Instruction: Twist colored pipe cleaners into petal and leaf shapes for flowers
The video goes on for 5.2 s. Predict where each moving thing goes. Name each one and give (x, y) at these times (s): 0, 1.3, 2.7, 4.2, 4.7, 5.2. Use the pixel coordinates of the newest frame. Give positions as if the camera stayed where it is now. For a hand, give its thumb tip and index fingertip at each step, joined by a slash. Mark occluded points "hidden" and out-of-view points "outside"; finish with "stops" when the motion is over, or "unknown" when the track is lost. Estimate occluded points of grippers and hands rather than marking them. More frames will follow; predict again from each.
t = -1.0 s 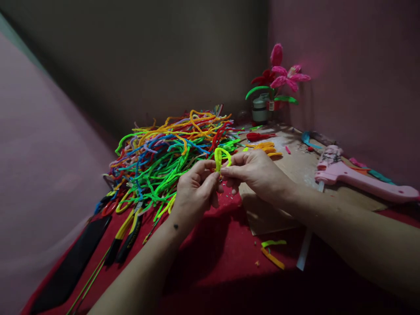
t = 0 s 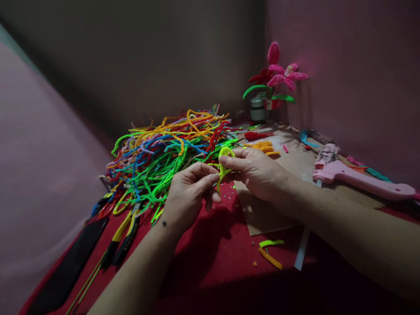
neon yellow pipe cleaner petal: (225, 164) (223, 171) (224, 175) (219, 187) (217, 178) (218, 170)
left hand: (221, 175)/(219, 178) (228, 182)/(223, 192) (229, 190)/(223, 197) (214, 172)/(213, 176) (212, 169)/(209, 169) (224, 183)/(220, 189)
right hand: (217, 159)/(225, 167) (218, 162)/(225, 168) (221, 157)/(233, 169) (211, 189)/(219, 201) (216, 180)/(221, 183) (218, 180)/(223, 179)

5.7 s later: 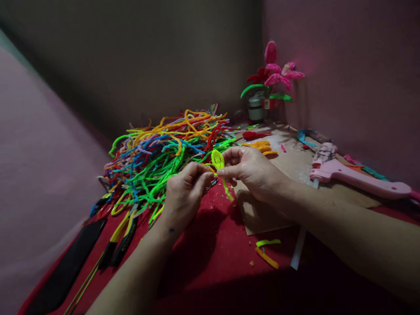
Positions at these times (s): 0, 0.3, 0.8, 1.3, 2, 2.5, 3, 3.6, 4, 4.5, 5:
neon yellow pipe cleaner petal: (219, 164) (214, 165) (214, 165) (214, 167) (211, 171) (211, 169) (212, 171) (208, 175) (206, 173) (213, 171) (213, 176)
left hand: (213, 173)/(211, 176) (219, 175)/(216, 175) (220, 175)/(222, 178) (219, 180)/(219, 176) (218, 171)/(217, 176) (219, 170)/(217, 178) (218, 173)/(219, 180) (215, 175)/(218, 170) (216, 174)/(216, 180) (208, 169)/(209, 173) (212, 176)/(207, 182)
right hand: (217, 173)/(224, 166) (219, 175)/(221, 172) (221, 173)/(218, 172) (225, 174)/(222, 177) (223, 178)/(220, 181) (223, 180)/(220, 179) (219, 185)/(221, 176) (217, 190)/(218, 198) (212, 190)/(215, 200) (213, 180)/(216, 193) (212, 186)/(219, 197)

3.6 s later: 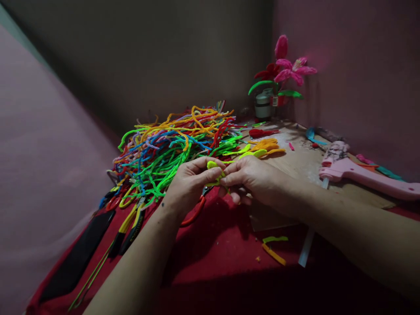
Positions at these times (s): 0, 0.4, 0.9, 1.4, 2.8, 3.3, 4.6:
left hand: (223, 170)/(224, 166) (223, 169)/(223, 175) (215, 164)/(215, 168) (219, 171)/(214, 177) (221, 168)/(219, 173) (220, 182)/(222, 180) (222, 177)/(226, 164)
right hand: (223, 185)/(224, 193) (219, 185)/(222, 195) (220, 176)/(222, 188) (218, 181)/(226, 192) (224, 175)/(232, 181) (226, 177)/(231, 188) (221, 185)/(230, 193)

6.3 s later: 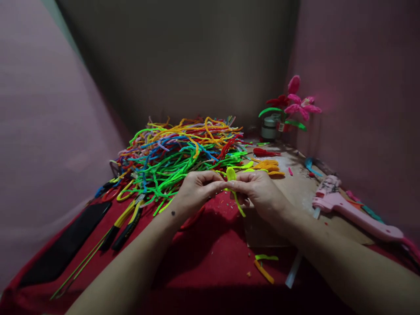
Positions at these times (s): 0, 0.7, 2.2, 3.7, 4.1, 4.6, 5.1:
neon yellow pipe cleaner petal: (232, 179) (234, 175) (232, 162) (218, 175) stops
left hand: (227, 182)/(225, 189) (229, 189)/(227, 198) (231, 184)/(225, 193) (218, 172)/(219, 176) (223, 180)/(225, 185) (225, 181)/(224, 183) (225, 177)/(223, 186)
right hand: (226, 183)/(236, 196) (228, 176)/(238, 189) (225, 164)/(235, 171) (216, 184)/(227, 194) (222, 187)/(231, 193) (216, 191)/(219, 196) (223, 193)/(222, 196)

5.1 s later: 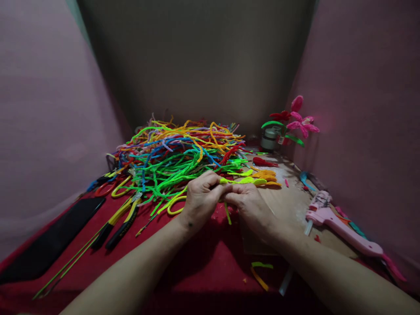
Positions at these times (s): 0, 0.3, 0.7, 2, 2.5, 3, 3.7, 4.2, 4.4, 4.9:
neon yellow pipe cleaner petal: (224, 185) (224, 186) (231, 180) (222, 184) (225, 188) (223, 192) (224, 186) (230, 180) stops
left hand: (229, 184)/(226, 192) (228, 181)/(225, 190) (232, 181)/(228, 182) (231, 187)/(228, 189) (226, 176)/(225, 181) (227, 182)/(225, 185) (229, 181)/(223, 187) (229, 187)/(226, 189) (228, 187)/(224, 188) (230, 190)/(223, 193)
right hand: (226, 199)/(225, 203) (224, 199)/(231, 206) (223, 187)/(229, 195) (225, 195)/(227, 203) (222, 194)/(227, 205) (221, 195)/(226, 206) (220, 200)/(226, 204) (231, 175)/(231, 190) (232, 174)/(230, 188) (225, 187)/(229, 191)

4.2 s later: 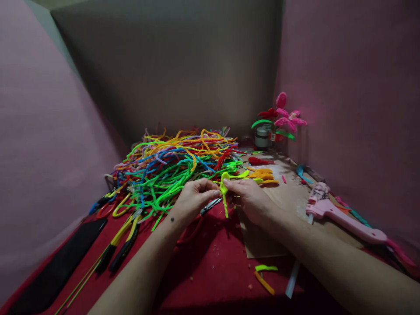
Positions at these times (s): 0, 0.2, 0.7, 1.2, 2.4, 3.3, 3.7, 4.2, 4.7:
neon yellow pipe cleaner petal: (224, 186) (224, 186) (226, 186) (224, 186) (225, 189) (218, 193) (220, 194) (220, 200) (228, 187)
left hand: (224, 192)/(221, 194) (223, 192)/(219, 194) (224, 195)/(219, 200) (225, 194)/(218, 199) (223, 190)/(224, 188) (223, 196)/(220, 200) (225, 191)/(222, 194) (210, 176)/(209, 181) (225, 196)/(223, 200)
right hand: (223, 180)/(226, 195) (224, 180)/(225, 193) (220, 193)/(224, 197) (223, 194)/(225, 197) (222, 199)/(225, 201) (219, 204)/(222, 208) (222, 206)/(227, 211) (219, 207)/(228, 211) (223, 193)/(227, 198)

